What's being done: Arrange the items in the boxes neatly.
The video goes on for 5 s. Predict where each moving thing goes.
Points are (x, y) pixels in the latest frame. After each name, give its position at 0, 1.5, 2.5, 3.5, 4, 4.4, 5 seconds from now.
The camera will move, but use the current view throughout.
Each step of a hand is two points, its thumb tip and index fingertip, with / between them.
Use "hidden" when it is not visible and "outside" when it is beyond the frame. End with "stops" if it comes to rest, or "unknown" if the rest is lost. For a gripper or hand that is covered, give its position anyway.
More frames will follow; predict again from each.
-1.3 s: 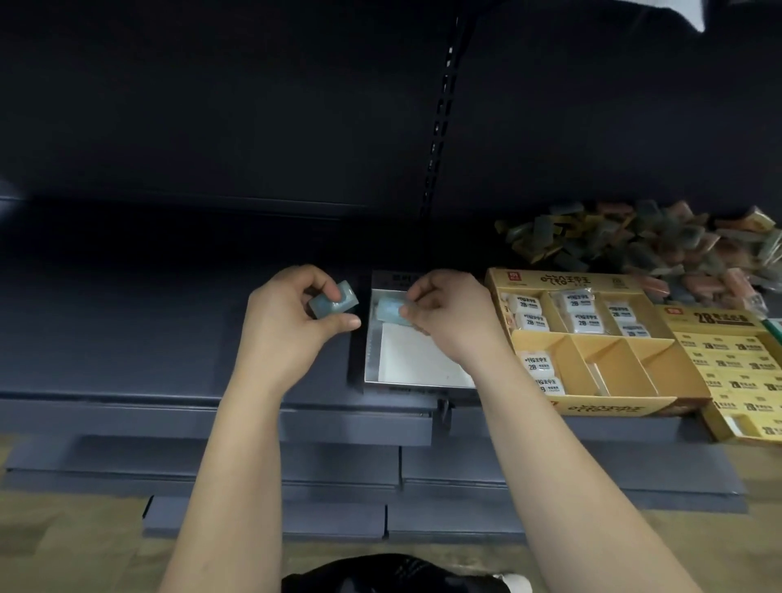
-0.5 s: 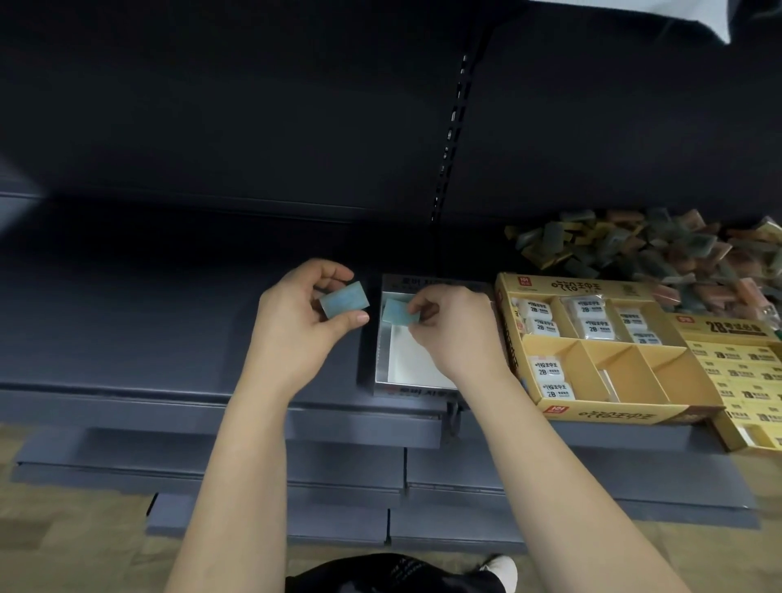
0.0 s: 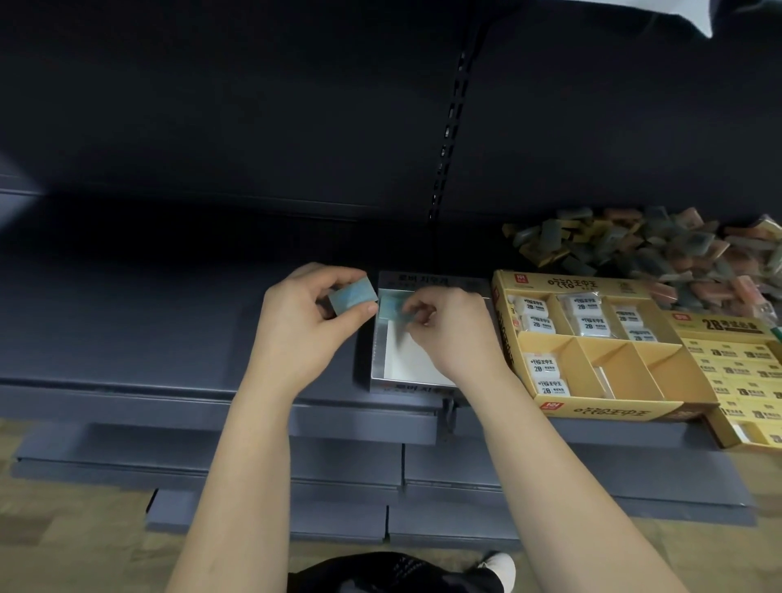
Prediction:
translucent blue eraser: (352, 295) (402, 336) (398, 321) (399, 330) stops
translucent blue eraser: hidden hidden hidden (628, 233) (597, 235) (562, 236) (576, 225)
left hand: (373, 305)/(371, 276) (419, 349)/(414, 327) (415, 334)/(401, 311) (622, 243)/(608, 236) (593, 233)/(587, 224) (556, 222)/(553, 211) (576, 241)/(561, 211)
right hand: (424, 321)/(402, 308) (503, 279)/(484, 273) (506, 281)/(489, 277) (693, 247)/(666, 246) (664, 238)/(642, 228) (634, 228)/(623, 226) (632, 251)/(632, 238)

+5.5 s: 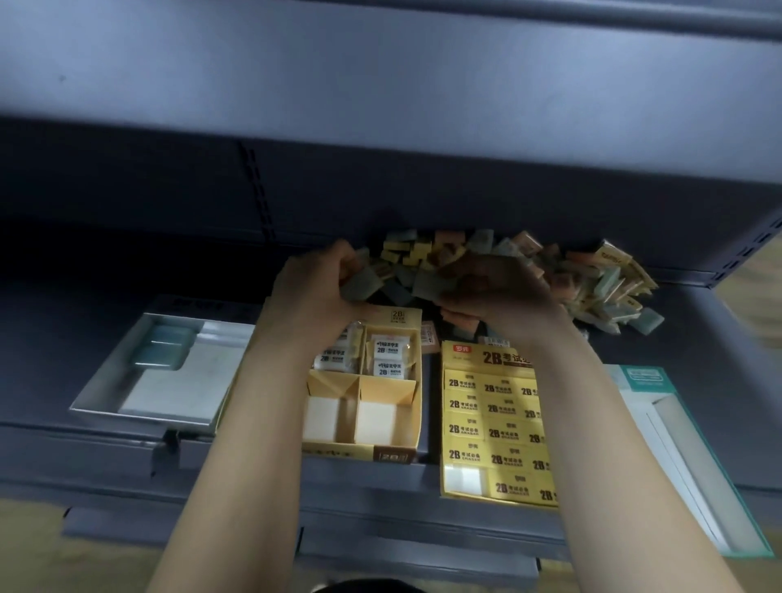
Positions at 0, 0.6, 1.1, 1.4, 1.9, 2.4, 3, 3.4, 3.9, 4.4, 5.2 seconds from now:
translucent blue eraser: (431, 286) (314, 299) (238, 319) (200, 308) (153, 379) (141, 380) (149, 376) stops
translucent blue eraser: (360, 284) (228, 293) (151, 310) (117, 310) (93, 316) (95, 324) (76, 313) (80, 355) (125, 398) stops
left hand: (383, 314)/(365, 272) (248, 308)/(235, 279) (168, 326)/(161, 296) (130, 325)/(128, 296) (107, 331)/(102, 302) (109, 341)/(102, 312) (97, 328)/(94, 285) (106, 374)/(84, 358) (134, 384)/(106, 385) (131, 387)/(106, 365) (148, 355)/(104, 358)
right hand: (443, 301)/(437, 270) (311, 317)/(314, 290) (231, 331)/(217, 312) (187, 315)/(170, 299) (159, 378)/(142, 372) (127, 389)/(132, 378) (153, 361)/(155, 352) (187, 319)/(185, 322) (189, 315)/(190, 319) (200, 309)/(197, 314) (223, 305)/(221, 312)

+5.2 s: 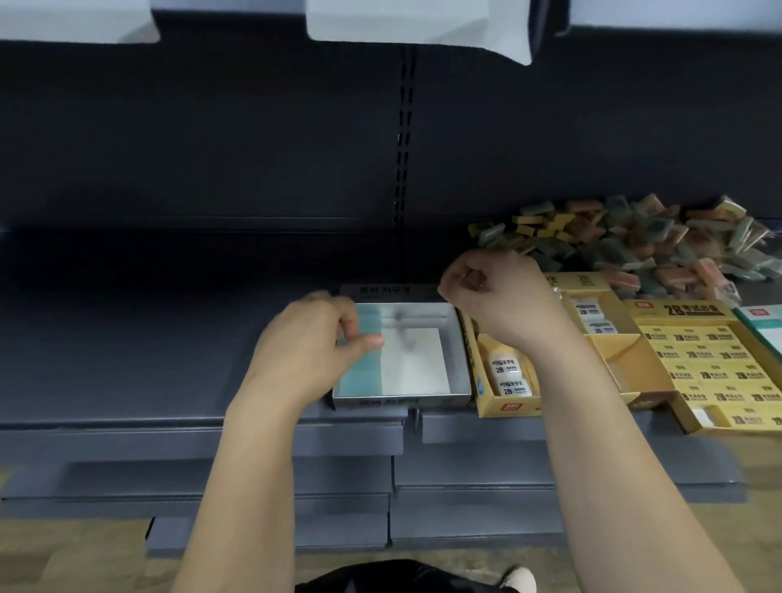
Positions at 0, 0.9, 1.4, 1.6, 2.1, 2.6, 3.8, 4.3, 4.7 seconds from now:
translucent blue eraser: hidden hidden hidden hidden (768, 234) (762, 230) outside outside outside
left hand: (382, 338)/(349, 343) (616, 267)/(593, 270) (683, 277)/(661, 277) (696, 279)/(678, 278) (712, 279)/(693, 271) (709, 272)/(691, 266) (770, 260)/(763, 255) outside/(763, 262) (766, 253)/(761, 240)
right hand: (445, 282)/(442, 289) (684, 261)/(669, 262) (744, 263)/(728, 272) (751, 269)/(737, 271) (768, 250)/(758, 243) (738, 238)/(745, 226) outside outside outside

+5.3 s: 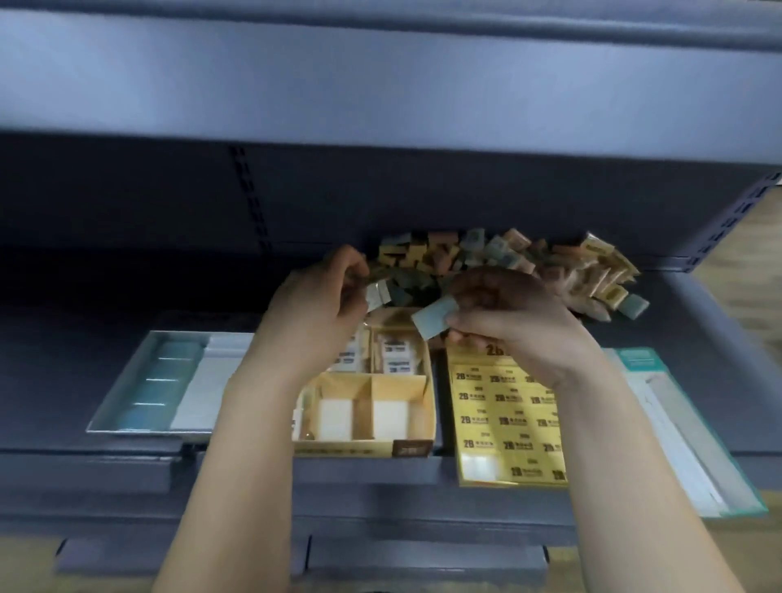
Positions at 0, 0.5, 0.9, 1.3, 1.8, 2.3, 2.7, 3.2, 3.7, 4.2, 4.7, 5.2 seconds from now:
translucent blue eraser: (435, 317) (297, 319) (205, 336) (209, 359) (209, 354) (208, 352) (208, 352) (208, 352) (208, 352) (208, 352) hidden hidden
white eraser in teal-printed sleeve: (378, 293) (201, 299) (141, 299) (133, 309) (132, 316) (134, 316) (118, 309) (122, 307) (200, 283) (490, 301) (612, 392) (600, 390)
left hand: (363, 285)/(365, 271) (186, 292)/(193, 277) (126, 295)/(133, 283) (119, 304)/(127, 295) (119, 311)/(127, 301) (122, 311)/(129, 303) (110, 309)/(119, 263) (123, 309)/(112, 276) (204, 299)/(197, 271) (498, 297)/(493, 292) (623, 392)/(617, 377) (606, 386)/(595, 374)
right hand: (447, 322)/(446, 293) (278, 305)/(276, 290) (195, 347)/(177, 323) (212, 355)/(181, 350) (218, 348)/(192, 344) (229, 351)/(204, 348) (223, 351)/(206, 348) (220, 350)/(206, 346) (273, 311)/(270, 308) (533, 325)/(532, 328) (676, 354)/(678, 356) (675, 358)/(677, 361)

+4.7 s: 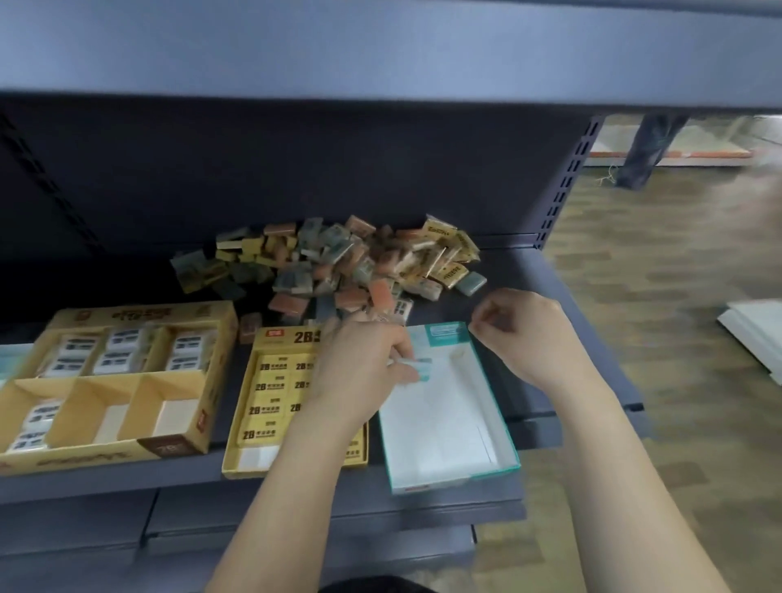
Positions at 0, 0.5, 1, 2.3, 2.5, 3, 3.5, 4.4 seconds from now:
wrapped 2B eraser pack with yellow header: hidden hidden hidden hidden hidden hidden (439, 289) (467, 282)
left hand: (422, 367)/(416, 353) (415, 363)/(407, 351) (408, 360)/(408, 354) (407, 371)/(401, 340) (406, 371)/(402, 332) (413, 355)/(400, 334) (386, 318)/(383, 313) (409, 275)/(405, 254)
right hand: (476, 325)/(475, 327) (483, 329)/(482, 332) (493, 340)/(494, 342) (486, 359)/(485, 353) (484, 355)/(484, 349) (479, 334)/(475, 329) (434, 308)/(434, 285) (500, 270)/(493, 275)

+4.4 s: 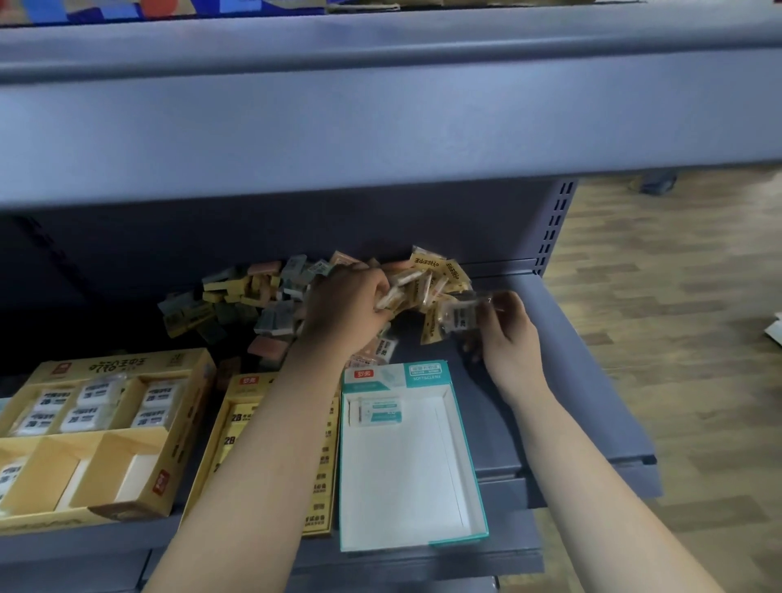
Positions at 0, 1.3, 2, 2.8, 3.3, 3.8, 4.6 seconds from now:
wrapped 2B eraser pack with yellow header: (452, 318) (478, 312) (473, 329) (455, 334) (401, 339) (193, 369) (58, 411)
wrapped 2B eraser pack with yellow header: (393, 295) (376, 296) (347, 336) (321, 365) (270, 356) (83, 374) outside
left hand: (391, 312)/(386, 290) (375, 287)/(370, 290) (366, 344)/(351, 323) (333, 375)/(331, 352) (274, 371)/(264, 341) (96, 384)/(78, 335) outside
right hand: (486, 304)/(480, 309) (481, 310)/(479, 304) (468, 323)/(505, 304) (433, 341)/(443, 326) (386, 353)/(385, 332) (191, 377)/(184, 334) (47, 429)/(46, 384)

